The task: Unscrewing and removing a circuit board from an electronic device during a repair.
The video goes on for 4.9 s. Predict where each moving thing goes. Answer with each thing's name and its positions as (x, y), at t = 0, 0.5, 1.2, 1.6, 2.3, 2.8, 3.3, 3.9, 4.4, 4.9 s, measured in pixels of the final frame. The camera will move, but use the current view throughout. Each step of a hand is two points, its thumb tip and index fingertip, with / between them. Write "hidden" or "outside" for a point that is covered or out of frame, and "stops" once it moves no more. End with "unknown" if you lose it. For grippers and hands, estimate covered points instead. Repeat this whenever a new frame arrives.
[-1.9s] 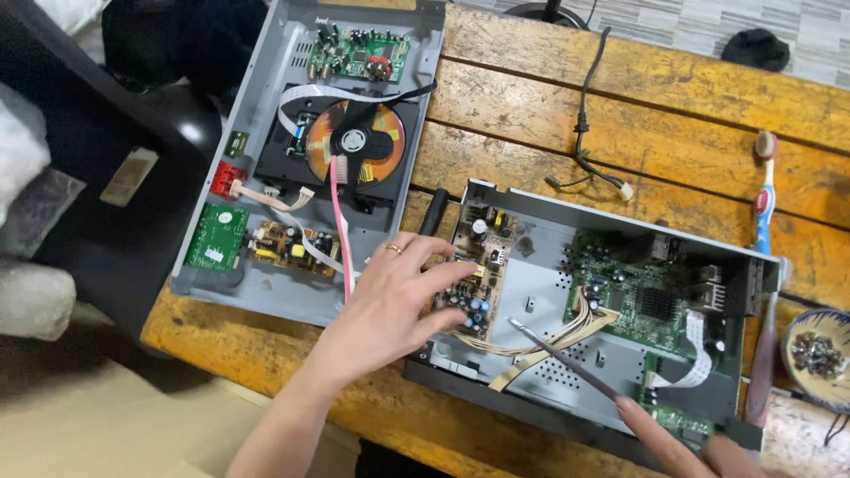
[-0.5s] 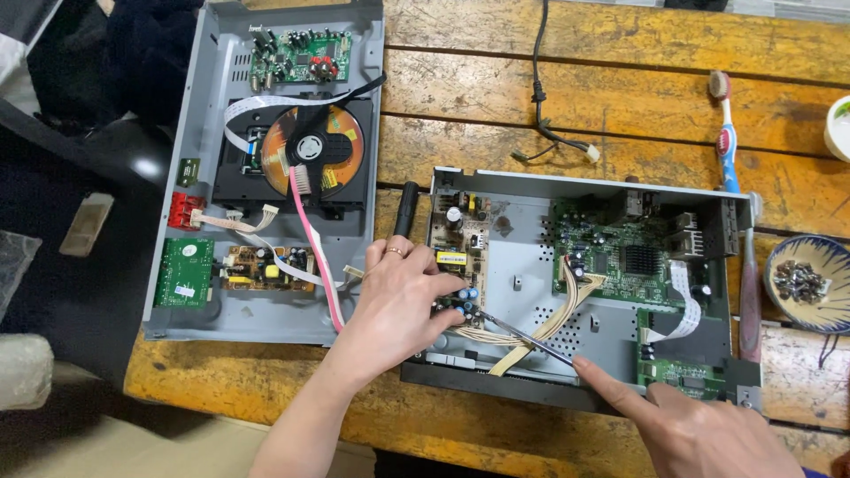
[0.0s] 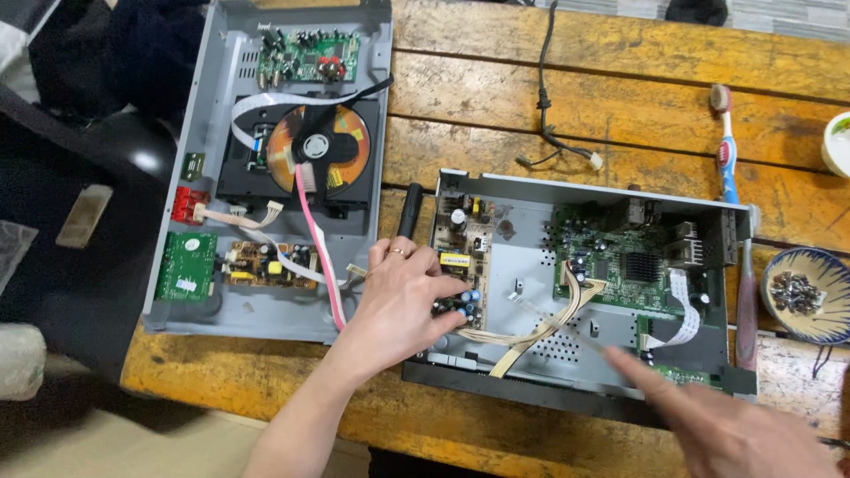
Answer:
long screwdriver with blue and orange handle: (584, 339) (604, 323) (586, 325) (702, 194) (664, 220) (654, 231) (617, 266) (650, 288) (661, 280) (678, 312)
beige power supply board with yellow transformer and blue capacitors: (462, 263) (460, 263) (460, 229) stops
left hand: (465, 317)/(466, 286) (466, 317)/(467, 286) (524, 342)/(548, 306) (531, 305)/(538, 295) (523, 303)/(530, 292) (521, 306)/(523, 297) (523, 325)/(498, 316) (524, 332)/(503, 316) (524, 317)/(507, 300) (525, 325)/(522, 310)
right hand: outside/(604, 348) (692, 376)/(636, 319) (660, 319)/(609, 300) (749, 182)/(750, 172) (811, 88)/(775, 100) (792, 103)/(759, 117) (755, 260)/(780, 116) (791, 303)/(824, 199) (639, 268)/(807, 143) (688, 347)/(842, 194)

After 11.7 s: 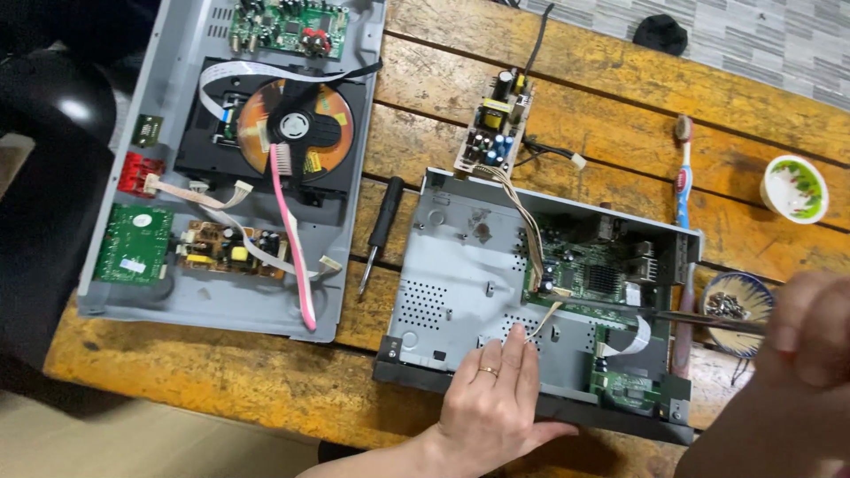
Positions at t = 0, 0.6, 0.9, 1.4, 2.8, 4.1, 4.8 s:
long screwdriver with blue and orange handle: (724, 323) (694, 315) (694, 313) (695, 316) (692, 319) (800, 276) (831, 289)
left hand: (585, 436)/(529, 349) (577, 437)/(520, 335) (575, 436)/(519, 337) (579, 437)/(519, 336) (577, 437)/(519, 338) (652, 320)/(672, 289) (661, 311)/(676, 303)
right hand: outside/(825, 370) outside/(818, 331) outside/(817, 325) outside/(817, 327) outside/(816, 338) (692, 238)/outside outside

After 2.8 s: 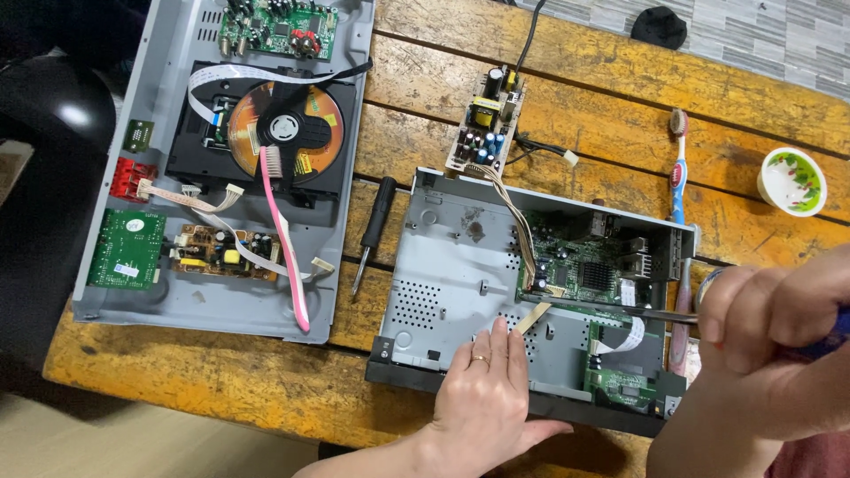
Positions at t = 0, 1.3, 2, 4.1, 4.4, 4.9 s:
long screwdriver with blue and orange handle: (677, 317) (778, 274) (811, 287) (753, 262) (763, 296) (778, 258)
left hand: (571, 435)/(512, 337) (634, 320)/(655, 287) (648, 309)/(663, 300) (693, 311)/(740, 251) (682, 353)/(746, 263) (700, 314)/(725, 255)
right hand: outside/(803, 335) (672, 236)/outside outside unknown

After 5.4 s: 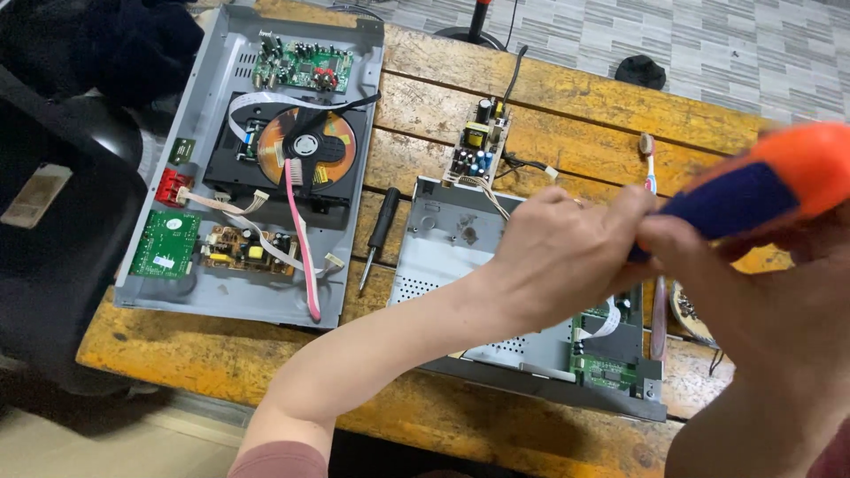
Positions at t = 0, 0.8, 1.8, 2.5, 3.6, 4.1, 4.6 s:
long screwdriver with blue and orange handle: (697, 212) (705, 245) (698, 233) (691, 247) (706, 254) hidden hidden
left hand: (672, 274)/(638, 209) (671, 308)/(681, 233) (663, 279)/(692, 220) (685, 309)/(676, 239) (697, 304)/(702, 226) (534, 228)/(550, 201) (584, 279)/(593, 259)
right hand: (657, 234)/(755, 140) (711, 259)/(766, 189) (730, 236)/(817, 118) (701, 249)/(776, 198) (747, 243)/(779, 202) unknown

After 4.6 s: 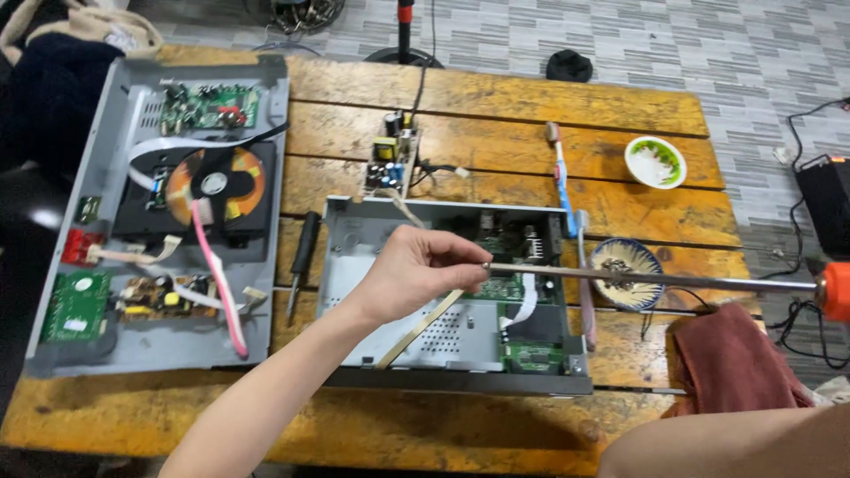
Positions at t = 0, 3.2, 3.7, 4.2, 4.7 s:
long screwdriver with blue and orange handle: hidden (712, 239) (706, 232) (744, 198) (708, 223)
left hand: (483, 277)/(490, 256) (565, 428)/(587, 387) (565, 422)/(586, 391) (560, 422)/(587, 394) (561, 421)/(575, 398)

